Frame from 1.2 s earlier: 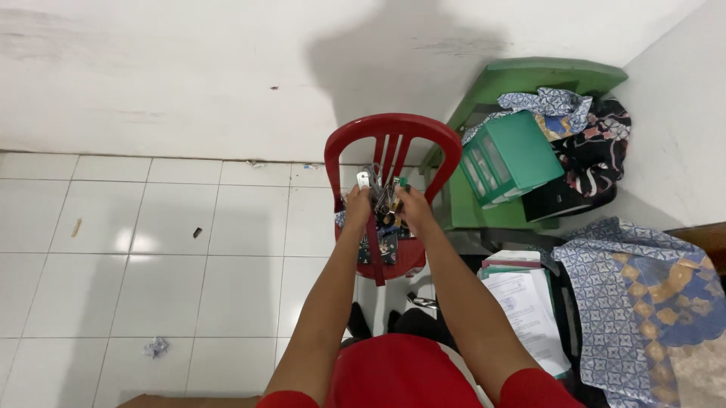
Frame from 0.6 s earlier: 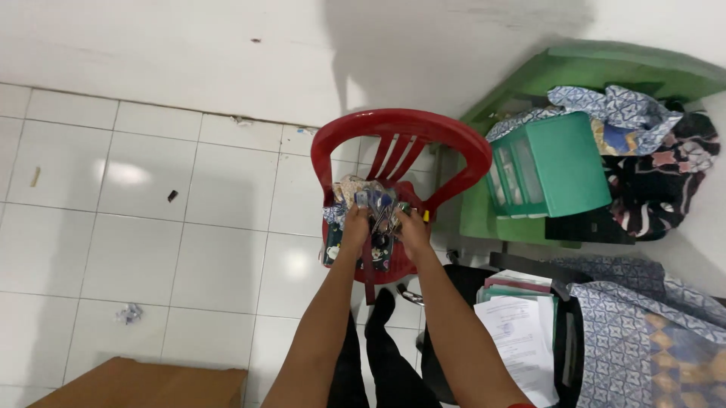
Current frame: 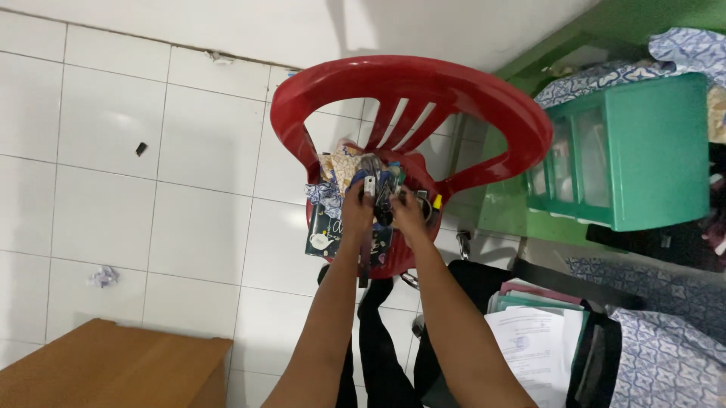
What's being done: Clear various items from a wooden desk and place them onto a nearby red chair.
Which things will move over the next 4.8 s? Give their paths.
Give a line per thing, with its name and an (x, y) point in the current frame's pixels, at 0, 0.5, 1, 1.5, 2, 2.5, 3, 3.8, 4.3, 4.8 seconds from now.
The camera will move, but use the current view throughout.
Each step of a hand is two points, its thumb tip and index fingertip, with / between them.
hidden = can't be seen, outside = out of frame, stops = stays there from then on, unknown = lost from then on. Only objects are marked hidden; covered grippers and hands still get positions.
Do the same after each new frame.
bunch of stationery with metal ruler, scissors and pens: (383, 194) (379, 188) (378, 185) (378, 181) (389, 178) (389, 178) (389, 178) (389, 178) (389, 178) hidden
left hand: (367, 193)/(365, 181) (364, 186)/(361, 183) (362, 183)/(355, 177) (352, 181)/(350, 174) (377, 162)/(381, 155) (379, 155)/(381, 141) (349, 192)/(353, 173) outside/(202, 388) outside outside
right hand: (391, 194)/(398, 186) (382, 199)/(392, 183) (391, 198)/(404, 183) (410, 182)/(401, 182) (444, 157)/(425, 153) (459, 147)/(436, 140) (427, 165)/(408, 157) (242, 374)/(242, 340) outside outside

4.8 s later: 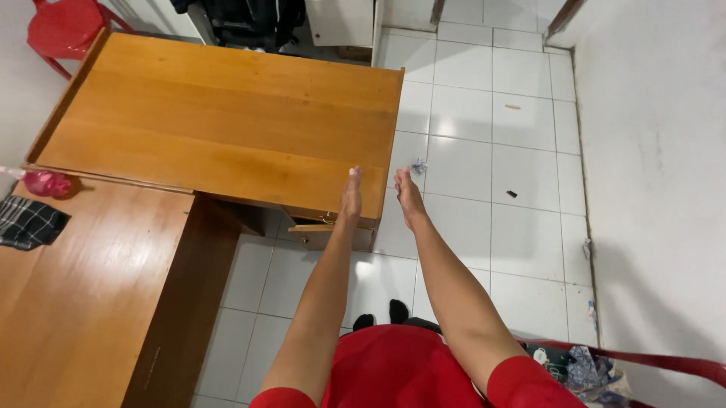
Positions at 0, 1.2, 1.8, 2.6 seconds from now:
left hand: (352, 171)/(358, 166) (254, 196)/(259, 189) (137, 240)/(149, 230) (61, 244)/(77, 237)
right hand: (407, 168)/(399, 169) (300, 161)/(298, 168) (185, 185)/(190, 193) (90, 186)/(106, 195)

